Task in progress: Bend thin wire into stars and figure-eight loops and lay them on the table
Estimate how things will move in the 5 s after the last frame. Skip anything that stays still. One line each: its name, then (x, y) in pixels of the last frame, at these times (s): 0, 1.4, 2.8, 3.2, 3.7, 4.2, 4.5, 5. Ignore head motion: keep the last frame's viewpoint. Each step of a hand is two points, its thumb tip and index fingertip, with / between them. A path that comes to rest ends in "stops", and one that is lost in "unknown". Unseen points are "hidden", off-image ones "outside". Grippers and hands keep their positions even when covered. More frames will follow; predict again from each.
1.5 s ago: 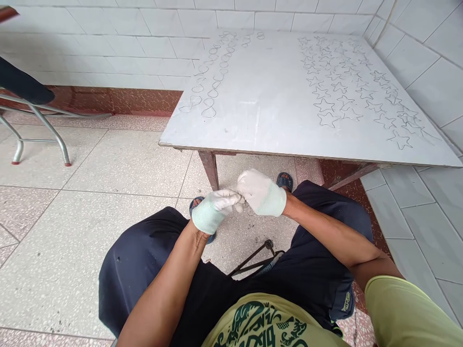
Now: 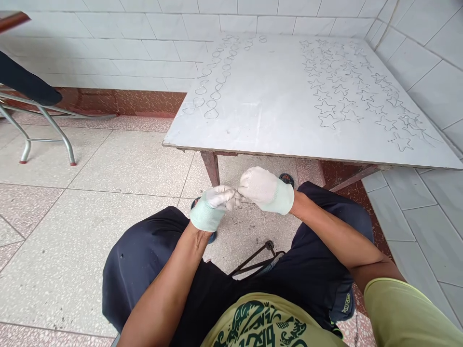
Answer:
left hand: (236, 192)/(231, 206) (235, 185)/(235, 190) (236, 189)/(241, 190) (234, 193)/(242, 195) (230, 194)/(234, 202) (231, 196)/(239, 200) (230, 194)/(235, 203) (235, 190)/(237, 198)
right hand: (241, 195)/(243, 195) (239, 180)/(243, 188) (241, 183)/(247, 190) (242, 187)/(248, 194) (243, 193)/(243, 198) (244, 197)/(250, 201) (244, 192)/(251, 200) (239, 198)/(247, 199)

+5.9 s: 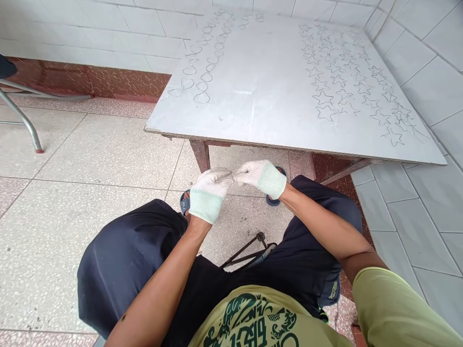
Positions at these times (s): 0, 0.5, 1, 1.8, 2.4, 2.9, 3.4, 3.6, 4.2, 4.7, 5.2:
left hand: (229, 178)/(232, 176) (228, 181)/(231, 182) (230, 180)/(230, 183) (225, 180)/(227, 190) (228, 182)/(232, 185) (228, 184)/(230, 192) (236, 178)/(239, 181) (234, 174)/(234, 176) (238, 178)/(232, 183) (236, 178)/(231, 183) (235, 180)/(231, 179)
right hand: (235, 178)/(238, 183) (227, 170)/(233, 180) (235, 181)/(237, 184) (235, 179)/(235, 185) (241, 180)/(243, 184) (242, 181)/(244, 185) (242, 176)/(241, 181) (240, 171)/(242, 176) (239, 175)/(237, 179) (237, 170)/(239, 178) (242, 170)/(241, 177)

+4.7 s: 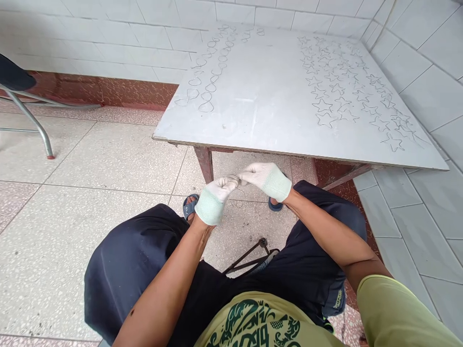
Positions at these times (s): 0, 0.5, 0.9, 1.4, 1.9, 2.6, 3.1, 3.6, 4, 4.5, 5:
thin metal wire: (238, 180) (240, 188) (239, 189) (241, 199) (243, 187) (240, 187) (230, 184) stops
left hand: (239, 183)/(234, 188) (238, 185)/(234, 184) (236, 189)/(232, 190) (237, 191)/(235, 197) (237, 191)/(235, 193) (240, 187)/(235, 189) (229, 179)/(226, 181) (231, 178)/(227, 188) (230, 183)/(227, 189) (230, 177)/(224, 185) (231, 181)/(223, 190)
right hand: (240, 176)/(242, 183) (245, 175)/(244, 182) (244, 178)/(238, 183) (247, 184)/(242, 193) (245, 181)/(239, 186) (245, 180)/(239, 185) (230, 186)/(235, 190) (236, 187)/(239, 192) (238, 187)/(239, 193) (236, 182)/(232, 188) (237, 185)/(230, 186)

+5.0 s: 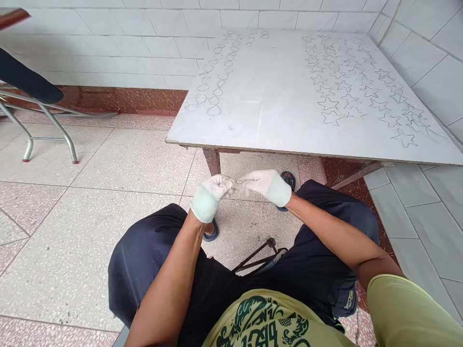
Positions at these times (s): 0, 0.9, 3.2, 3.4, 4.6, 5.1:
left hand: (238, 180)/(231, 189) (235, 176)/(234, 180) (238, 182)/(235, 186) (240, 181)/(237, 189) (237, 191)/(237, 196) (237, 190)/(235, 197)
right hand: (244, 184)/(238, 185) (241, 181)/(237, 186) (249, 186)/(250, 195) (251, 182)/(249, 190) (249, 185)/(249, 187) (248, 182)/(249, 184)

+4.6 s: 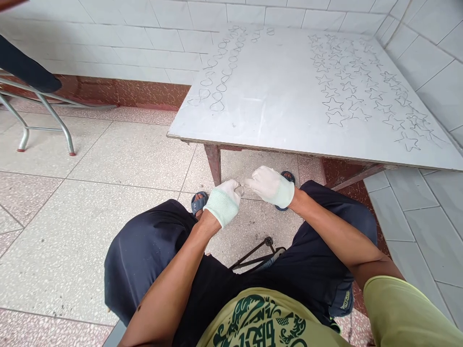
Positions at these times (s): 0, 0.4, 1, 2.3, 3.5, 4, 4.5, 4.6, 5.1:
thin metal wire: (242, 186) (243, 186) (244, 185) (240, 180) (240, 181) (236, 178) (241, 175) (241, 176) (238, 177)

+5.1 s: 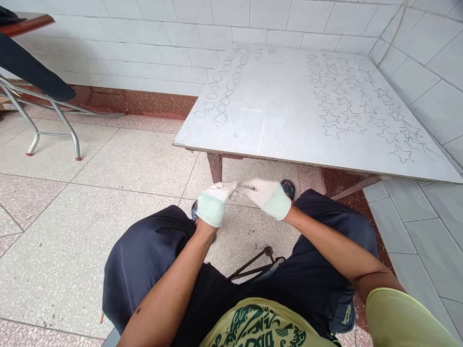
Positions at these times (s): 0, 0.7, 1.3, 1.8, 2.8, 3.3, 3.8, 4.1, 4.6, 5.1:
thin metal wire: (239, 185) (239, 184) (243, 188) (247, 197) (250, 201) (251, 204) (247, 193) (246, 187) (245, 186) (246, 190)
left hand: (239, 182)/(237, 189) (237, 183)/(234, 188) (240, 187)/(238, 191) (247, 197)/(241, 201) (249, 203)/(244, 207) (247, 202)/(246, 201) (241, 193)/(239, 196) (243, 187)/(241, 189) (246, 186)/(242, 187) (244, 191)/(242, 198)
right hand: (244, 188)/(238, 191) (247, 185)/(240, 184) (250, 186)/(243, 192) (257, 195)/(262, 204) (261, 193)/(268, 200) (261, 203)/(271, 206) (260, 188)/(262, 197) (256, 184)/(253, 191) (250, 186)/(251, 194) (248, 184)/(249, 196)

